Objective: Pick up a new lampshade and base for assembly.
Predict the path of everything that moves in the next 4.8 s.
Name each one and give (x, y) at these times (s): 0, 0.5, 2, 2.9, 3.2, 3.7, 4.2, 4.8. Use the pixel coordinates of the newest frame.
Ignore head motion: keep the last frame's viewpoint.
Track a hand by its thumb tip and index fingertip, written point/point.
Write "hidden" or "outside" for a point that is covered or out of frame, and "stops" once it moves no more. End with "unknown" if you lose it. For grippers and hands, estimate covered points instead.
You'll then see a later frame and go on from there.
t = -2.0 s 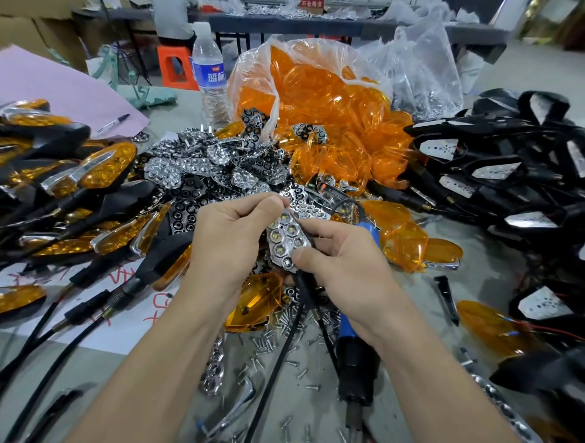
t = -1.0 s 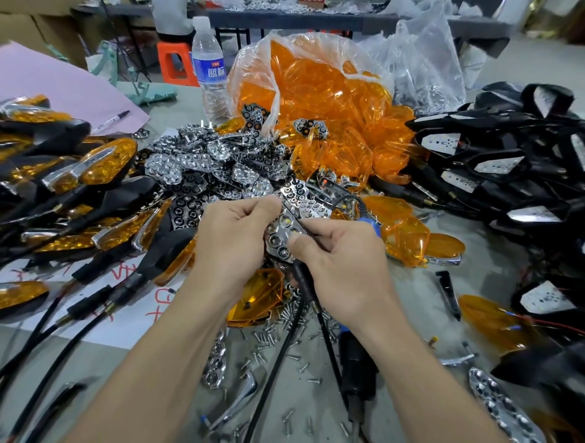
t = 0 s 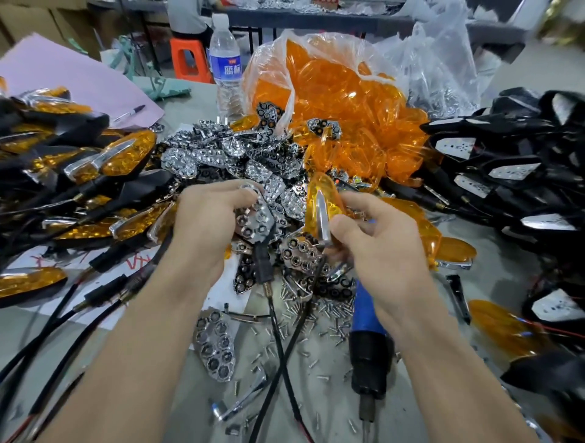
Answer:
black turn signal housing with chrome reflector and cable: (255, 219) (281, 228) (338, 216) (314, 215) (312, 217) (326, 212) (333, 212) (341, 213)
amber lens with chrome trim: (323, 209) (301, 217) (325, 207) (316, 208) (318, 210) (313, 206) (320, 208) (333, 209)
left hand: (257, 195)/(266, 186) (291, 208)/(301, 190) (309, 208)/(317, 177) (315, 200)/(322, 180) (310, 197)/(325, 180) (301, 194)/(322, 185) (305, 198)/(320, 184) (318, 187)/(328, 173)
right hand: (335, 218)/(329, 202) (293, 234)/(288, 198) (298, 230)/(312, 205) (294, 236)/(305, 186) (300, 234)/(308, 185) (300, 231)/(311, 184) (299, 234)/(312, 192) (307, 230)/(310, 194)

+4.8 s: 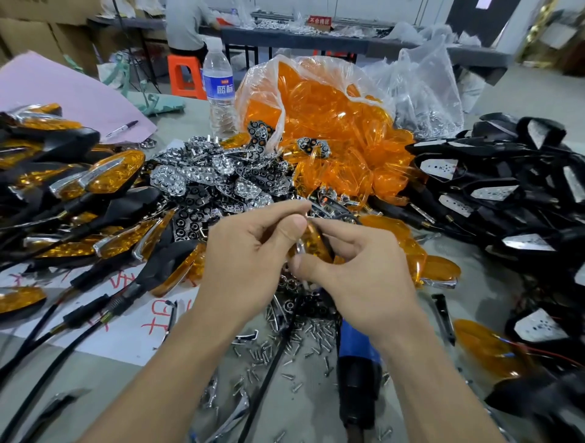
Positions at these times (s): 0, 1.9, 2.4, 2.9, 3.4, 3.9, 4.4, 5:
black turn signal housing with chrome reflector and cable: (321, 243) (318, 224) (314, 223) (315, 223) (344, 224) (343, 225) (298, 217) (270, 204)
amber lens with chrome trim: (311, 241) (317, 240) (312, 236) (314, 237) (333, 233) (326, 228) (271, 215) hidden
left hand: (299, 217)/(309, 202) (300, 231)/(324, 218) (305, 215)/(311, 206) (303, 212)/(318, 203) (316, 244)/(325, 199) (315, 238)/(306, 218) (328, 234)/(309, 186) (277, 177)/(295, 199)
right hand: (287, 259)/(291, 223) (293, 263)/(315, 232) (285, 259)/(307, 228) (302, 246)/(316, 234) (322, 233)/(335, 217) (321, 233)/(336, 217) (350, 230)/(351, 194) (268, 234)/(269, 216)

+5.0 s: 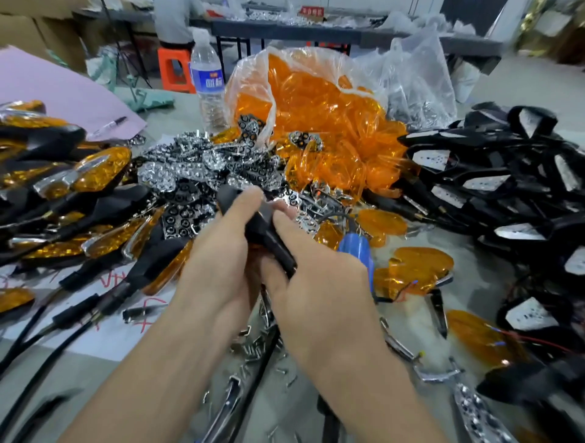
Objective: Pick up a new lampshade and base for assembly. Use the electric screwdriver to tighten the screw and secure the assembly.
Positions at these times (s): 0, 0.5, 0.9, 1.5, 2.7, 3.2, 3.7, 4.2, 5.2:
black turn signal housing with chrome reflector and cable: (254, 217) (216, 234) (233, 246) (267, 250) (280, 252) (282, 253) (289, 257) (260, 250) (247, 266)
blue electric screwdriver: (355, 265) (355, 265) (355, 265) (355, 265) (355, 265) (355, 265) (355, 265) (337, 323) (391, 231)
left hand: (261, 190)/(281, 210) (223, 213)/(230, 209) (242, 224)/(243, 211) (287, 277)/(291, 235) (300, 282)/(303, 238) (301, 285)/(294, 262) (307, 293)/(311, 273) (281, 273)/(295, 251) (265, 297)/(268, 281)
right hand: (251, 249)/(253, 230) (277, 340)/(279, 333) (276, 321)/(279, 328) (302, 262)/(302, 264) (305, 254)/(303, 252) (306, 256)/(309, 260) (317, 223)/(328, 283) (299, 322)/(353, 305) (354, 249)/(364, 229)

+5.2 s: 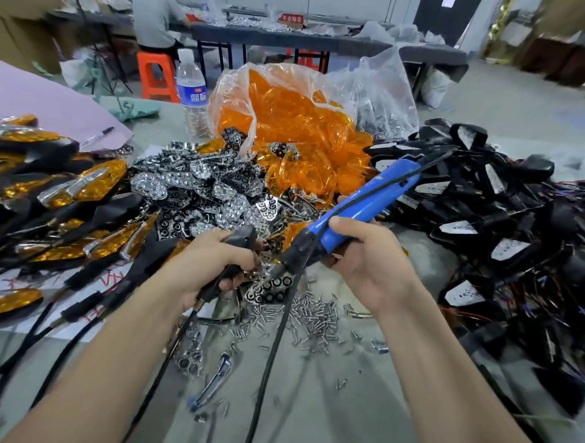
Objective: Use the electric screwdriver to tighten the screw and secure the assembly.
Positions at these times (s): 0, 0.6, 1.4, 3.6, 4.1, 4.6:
black turn signal housing with chrome reflector and cable: (238, 246) (234, 244) (233, 245) (246, 285) (183, 245) (130, 225)
blue electric screwdriver: (352, 213) (347, 205) (357, 217) hidden (333, 269) (321, 263)
left hand: (253, 269)/(255, 259) (249, 263)/(260, 250) (250, 265)/(245, 258) (252, 307)/(239, 311) (180, 216)/(211, 231) (154, 226)/(139, 193)
right hand: (324, 228)/(332, 212) (336, 195)/(336, 193) (338, 215)/(348, 199) unknown

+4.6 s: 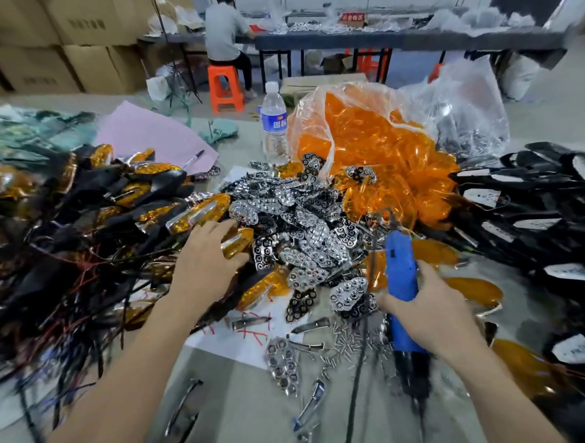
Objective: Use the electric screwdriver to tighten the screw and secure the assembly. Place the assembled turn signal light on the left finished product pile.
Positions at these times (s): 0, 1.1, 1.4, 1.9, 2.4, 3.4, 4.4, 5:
amber lens cover: (462, 306) (462, 306) (462, 306) (447, 312) (431, 310) (362, 291) (412, 315) (396, 322)
chrome trim strip: (490, 332) (490, 332) (490, 332) (490, 332) (490, 332) (469, 327) (421, 295) (380, 323)
chrome reflector plate with holes: hidden hidden (301, 266) (342, 279) (371, 303) (364, 333) stops
left hand: (246, 253)/(234, 223) (299, 278)/(303, 237) (289, 261)/(304, 251) (334, 266)/(336, 265) (369, 291)/(376, 279) (344, 299)/(355, 291) (375, 315)/(389, 291) (364, 306)/(385, 305)
right hand: (377, 292)/(400, 275) (335, 301)/(319, 274) (338, 317)/(320, 294) (428, 322)/(412, 291) (397, 325)/(383, 302) (474, 341)/(459, 319) (402, 318)/(408, 320) (392, 341)/(385, 356)

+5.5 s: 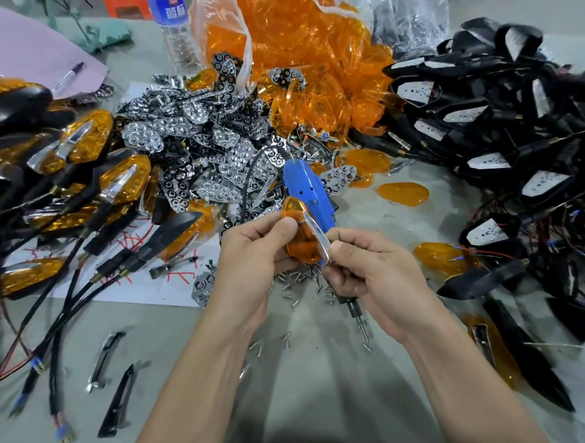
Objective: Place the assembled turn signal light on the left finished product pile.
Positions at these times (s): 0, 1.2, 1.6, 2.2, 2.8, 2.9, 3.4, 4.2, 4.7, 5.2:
amber lens cover: (301, 230) (283, 207) (289, 208) (308, 195) (308, 202) (311, 206) (312, 199) (223, 205) (218, 229) (244, 234)
chrome trim strip: (317, 237) (297, 219) (301, 214) (315, 200) (319, 209) (319, 212) (319, 207) (221, 214) (213, 234) hidden
left hand: (292, 222)/(313, 222) (292, 203)/(295, 198) (295, 205)/(297, 196) (305, 207)/(317, 186) (321, 203)/(316, 192) (320, 206)/(316, 196) (312, 200)/(310, 180) (214, 196)/(213, 184) (206, 215)/(209, 201) (234, 215)/(233, 185)
right hand: (327, 249)/(324, 265) (300, 236)/(298, 238) (307, 223)/(311, 231) (307, 216)/(323, 230) (310, 237)/(325, 217) (313, 234)/(315, 224) (309, 230)/(318, 229) (321, 223)/(295, 206) (280, 219)/(268, 225) (287, 212)/(276, 206)

